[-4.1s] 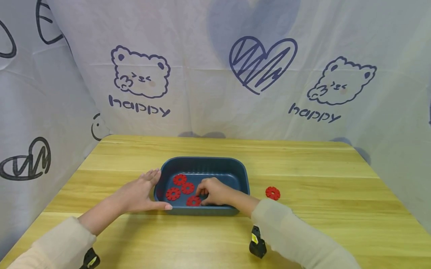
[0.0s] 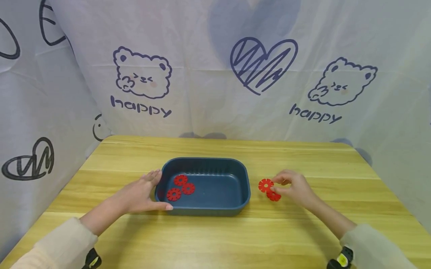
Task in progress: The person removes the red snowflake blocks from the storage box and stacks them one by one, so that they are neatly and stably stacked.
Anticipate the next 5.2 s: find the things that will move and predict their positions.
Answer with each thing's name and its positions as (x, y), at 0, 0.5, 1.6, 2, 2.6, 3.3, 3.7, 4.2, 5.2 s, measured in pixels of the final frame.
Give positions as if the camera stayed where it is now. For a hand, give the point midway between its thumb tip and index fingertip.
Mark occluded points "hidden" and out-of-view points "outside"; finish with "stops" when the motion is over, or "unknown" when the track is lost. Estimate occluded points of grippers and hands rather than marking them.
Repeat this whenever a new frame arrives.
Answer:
red snowflake block: (266, 185) (272, 191) stops
right hand: (267, 183) (273, 189) (275, 191) unknown

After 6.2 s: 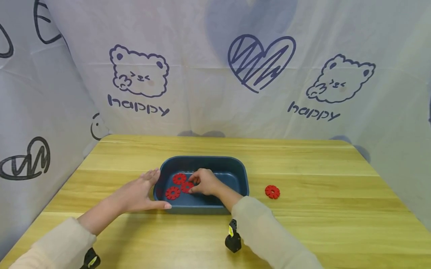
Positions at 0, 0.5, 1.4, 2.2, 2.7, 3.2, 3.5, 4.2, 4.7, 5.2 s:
red snowflake block: (187, 188) (188, 187) (194, 185) (207, 181) (214, 181) (227, 178) (234, 177) (260, 179) (269, 188) (272, 189)
right hand: (189, 184) (190, 185) (196, 182) (208, 178) (216, 177) (227, 175) (235, 175) (259, 177) (267, 185) (271, 187)

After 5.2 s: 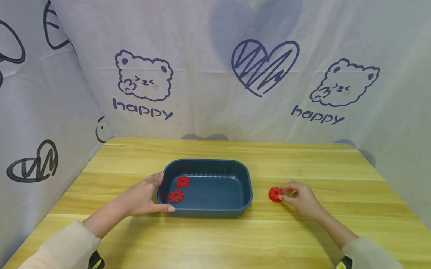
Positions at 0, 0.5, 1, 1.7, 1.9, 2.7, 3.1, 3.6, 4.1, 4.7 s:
right hand: (274, 191) (274, 191) (274, 193) (275, 192) (275, 192) (261, 162) (246, 156) (225, 154) (209, 158) (196, 163)

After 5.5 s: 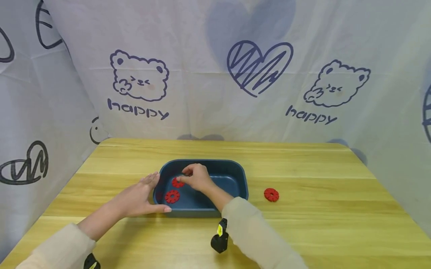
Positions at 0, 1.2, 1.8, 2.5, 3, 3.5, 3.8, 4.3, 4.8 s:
red snowflake block: (178, 182) (178, 183) (185, 187) (200, 189) (207, 192) (213, 192) (218, 191) (226, 191) (236, 189)
right hand: (181, 174) (183, 183) (190, 186) (204, 186) (210, 187) (216, 187) (220, 186) (227, 186) (238, 184)

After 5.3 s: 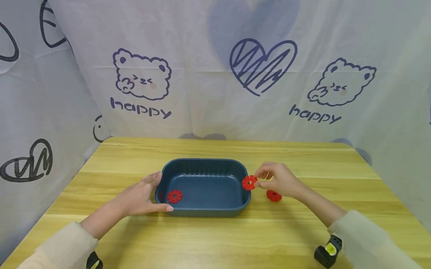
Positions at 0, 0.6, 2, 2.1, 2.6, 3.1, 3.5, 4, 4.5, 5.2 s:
red snowflake block: (250, 182) (266, 186) (274, 193) stops
right hand: (251, 180) (268, 185) (276, 190) (275, 190) (275, 191) (275, 191) (275, 189) (270, 175) (256, 172) (230, 168)

